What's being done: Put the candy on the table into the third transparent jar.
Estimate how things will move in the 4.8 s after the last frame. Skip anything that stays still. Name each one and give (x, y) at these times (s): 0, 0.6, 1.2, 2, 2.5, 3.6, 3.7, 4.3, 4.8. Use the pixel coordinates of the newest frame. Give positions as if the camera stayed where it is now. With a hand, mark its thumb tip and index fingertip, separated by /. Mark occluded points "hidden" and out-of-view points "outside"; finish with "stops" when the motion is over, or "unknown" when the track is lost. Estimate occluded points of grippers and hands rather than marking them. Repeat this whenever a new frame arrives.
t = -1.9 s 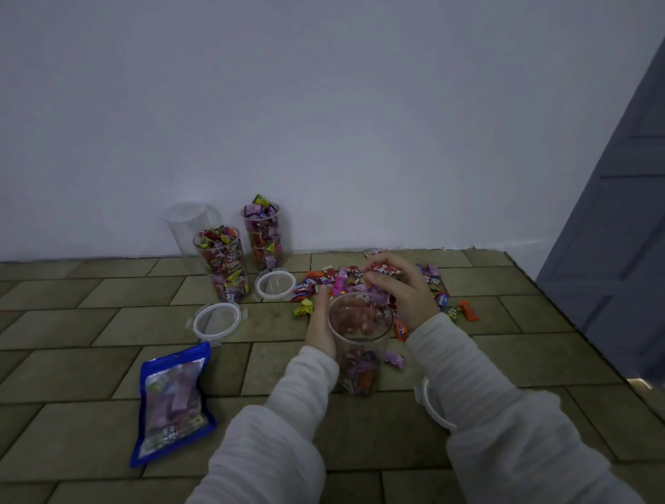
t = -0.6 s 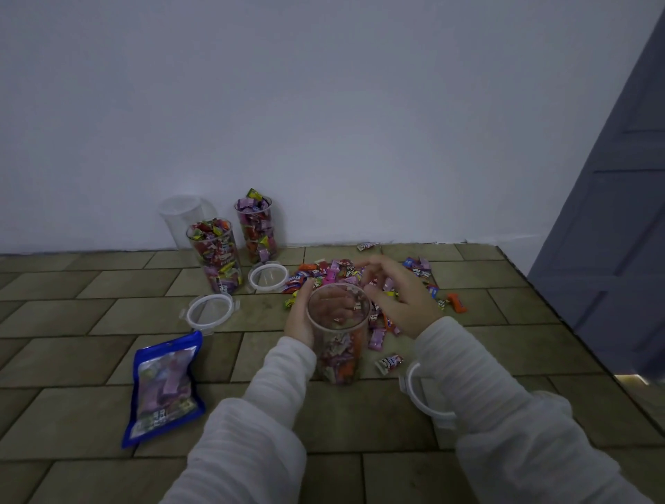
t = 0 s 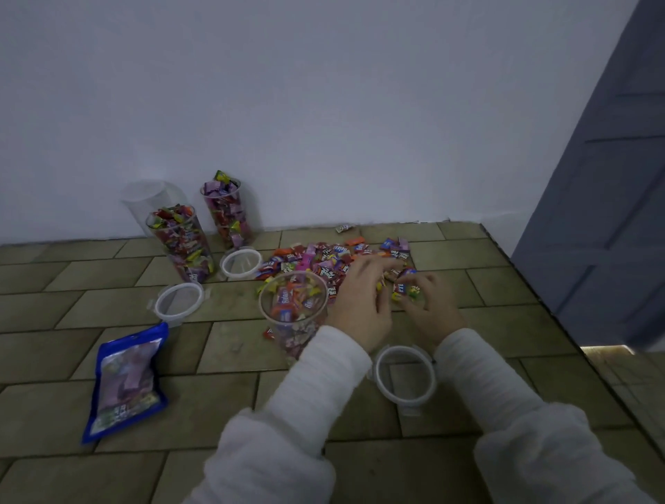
handful of purple and pink wrapped candies: hidden hidden (352, 286) (360, 264) (378, 228) (266, 243) (264, 246) hidden hidden
handful of yellow and mixed wrapped candies: hidden (398, 287) (388, 286) (403, 263) (408, 225) (328, 230) (328, 231) (325, 234) (317, 236)
left hand: (383, 285)/(401, 263) (382, 318)/(367, 286) (369, 306)/(369, 286) (369, 291)/(376, 266) (368, 230)/(380, 208) (285, 237)/(283, 230) (288, 240)/(280, 232) (288, 251)/(286, 250) (263, 238)/(267, 223)
right hand: (399, 300)/(395, 285) (385, 296)/(392, 267) (378, 291)/(383, 278) (393, 265)/(397, 256) (391, 220)/(390, 228) (313, 220)/(310, 223) (313, 221)/(309, 223) (311, 223)/(307, 229) (303, 226)/(300, 231)

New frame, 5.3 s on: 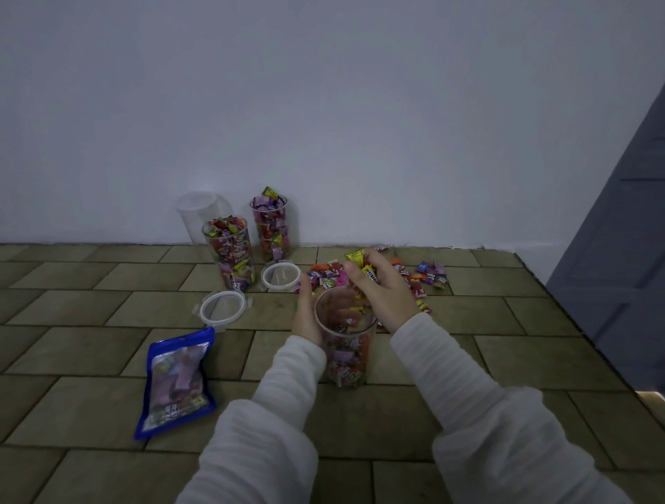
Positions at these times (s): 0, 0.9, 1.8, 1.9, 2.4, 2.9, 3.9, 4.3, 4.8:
handful of yellow and mixed wrapped candies: (363, 264) (362, 358) stops
blue and orange wrapped candy: hidden hidden (424, 344) (421, 298) (364, 347) stops
left hand: (305, 272)/(357, 299) (312, 273)/(351, 288) (329, 278)/(368, 303) (329, 278)/(367, 303) (325, 289)/(362, 302) (340, 344)/(320, 297) (350, 301)/(325, 278) (348, 295)/(323, 277) (325, 290)/(320, 288)
right hand: (344, 263)/(343, 269) (342, 291)/(343, 281) (433, 349)/(438, 340) (418, 305)/(423, 302) (385, 263)/(385, 273) (351, 317)/(354, 289) (328, 276)/(327, 272) (325, 277)/(327, 267) (335, 283)/(331, 279)

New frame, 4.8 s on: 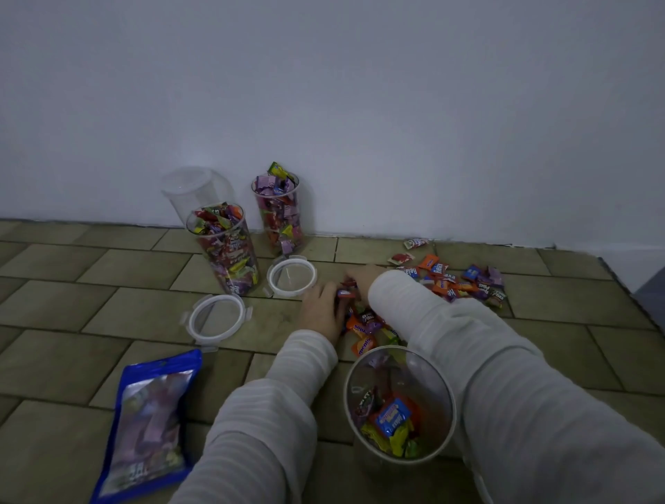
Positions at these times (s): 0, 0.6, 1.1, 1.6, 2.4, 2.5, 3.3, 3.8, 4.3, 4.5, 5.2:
handful of red and mixed wrapped candies: (344, 294) (325, 293) (318, 289) (348, 335) (375, 365) (390, 399) outside outside hidden hidden hidden
handful of orange, blue and purple wrapped candies: hidden (376, 263) (432, 240) (457, 272) (457, 271) (457, 270) (456, 272) (436, 309) (421, 352) (403, 404) (403, 404)
left hand: (343, 300)/(338, 295) (330, 288)/(330, 289) (323, 270)/(328, 270) (353, 264)/(370, 278) (383, 294)/(373, 294) (395, 294)/(390, 304) (337, 310)/(402, 331) (344, 320)/(423, 376) (350, 324)/(404, 356) (350, 321)/(403, 359) (390, 289)/(397, 292)
right hand: (357, 290)/(352, 282) (374, 266)/(375, 259) (424, 246)/(420, 244) (446, 278)/(445, 273) (450, 277)/(447, 258) (451, 278)/(447, 260) (447, 277)/(441, 260) (420, 316)/(425, 328) (416, 372)/(407, 374) (417, 369)/(397, 357) (452, 290)/(447, 286)

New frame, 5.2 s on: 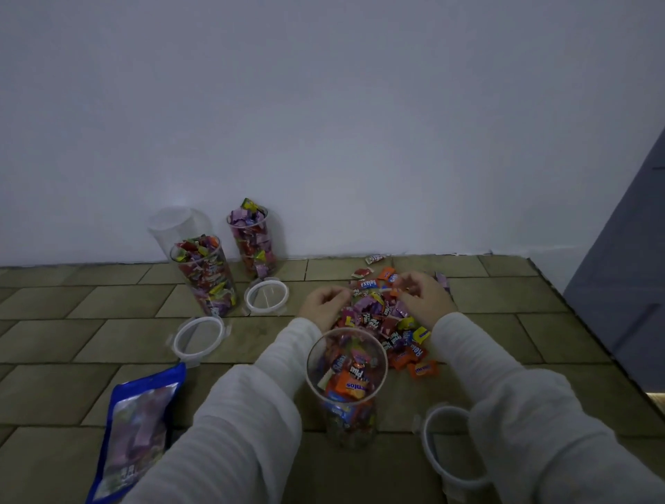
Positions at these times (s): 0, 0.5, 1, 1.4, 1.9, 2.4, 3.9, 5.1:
small handful of mixed wrapped candies: hidden hidden (375, 260) (368, 261) (358, 262) (352, 245) (307, 303) hidden
handful of orange and purple wrapped candies: hidden (391, 274) (388, 268) (385, 273) (382, 249) (381, 243) (377, 287) (363, 300)
left hand: (347, 294)/(352, 296) (383, 269)/(375, 252) (381, 272)/(373, 264) (373, 271)/(369, 268) (365, 254)/(360, 266) (351, 226)/(349, 250) (313, 291)/(323, 323) (299, 316)/(355, 341)
right hand: (399, 292)/(394, 288) (400, 272)/(428, 262) (383, 274)/(389, 257) (384, 275)/(390, 272) (378, 242)/(382, 248) (379, 230)/(378, 233) (379, 269)/(365, 275) (364, 286)/(351, 300)

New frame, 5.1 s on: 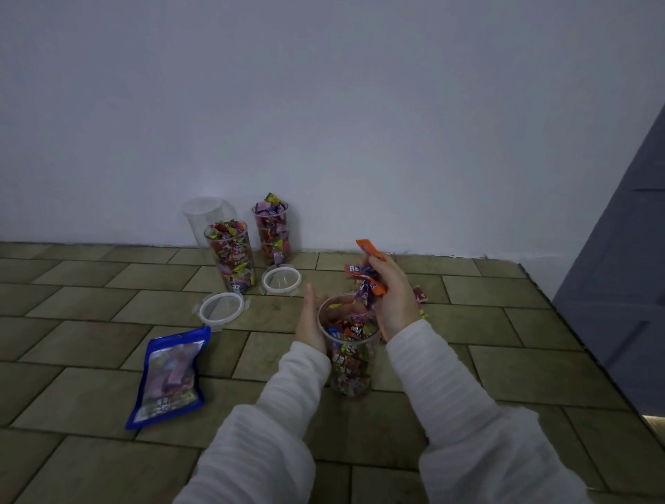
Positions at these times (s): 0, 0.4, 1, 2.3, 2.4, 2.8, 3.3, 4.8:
handful of orange and purple wrapped candies: (368, 268) (368, 282) (352, 326) (352, 326) (352, 326) (352, 326) (352, 326) hidden
handful of orange and mixed wrapped candies: hidden hidden hidden hidden hidden (342, 308) (337, 305) (317, 272)
handful of dark red and pink wrapped candies: hidden hidden hidden hidden hidden (373, 296) (370, 296) (373, 248)
left hand: (314, 282)/(359, 306) (313, 283)/(354, 302) (312, 286)/(347, 300) (347, 329)/(335, 295) (351, 332)/(342, 296) (352, 308)/(344, 292) (346, 309)/(339, 293) (332, 254)/(337, 255)
right hand: (370, 257)/(359, 263) (374, 287)/(361, 277) (353, 287)/(354, 275) (360, 315)/(373, 287) (355, 318)/(369, 288) (365, 303)/(371, 288) (361, 292)/(370, 292) (382, 233)/(366, 235)

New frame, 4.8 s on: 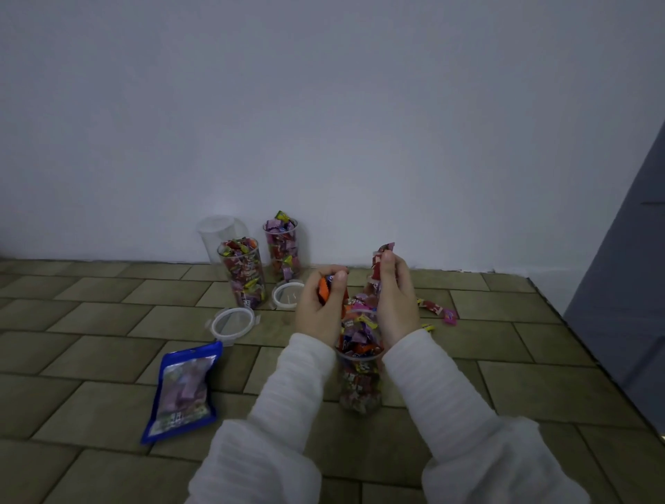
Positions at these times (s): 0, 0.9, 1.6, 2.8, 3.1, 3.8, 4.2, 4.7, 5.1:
handful of orange and mixed wrapped candies: (326, 288) (332, 301) (347, 338) (347, 338) (347, 338) hidden hidden hidden hidden
handful of dark red and pink wrapped candies: (380, 265) (387, 271) (383, 270) (368, 289) (369, 291) (368, 307) (361, 325) (349, 338) (349, 338)
left hand: (340, 271)/(345, 272) (366, 305)/(352, 296) (319, 306)/(363, 324) (325, 302)/(358, 315) (325, 303)/(358, 313) (329, 306)/(360, 316) (327, 308)/(356, 317) (326, 312)/(354, 326) (331, 312)/(359, 324)
right hand: (389, 251)/(373, 252) (392, 256)/(377, 260) (388, 255)/(373, 259) (370, 305)/(346, 278) (365, 295)/(350, 276) (362, 298)/(346, 292) (358, 312)/(342, 293) (345, 339)/(338, 327) (346, 339)/(337, 328)

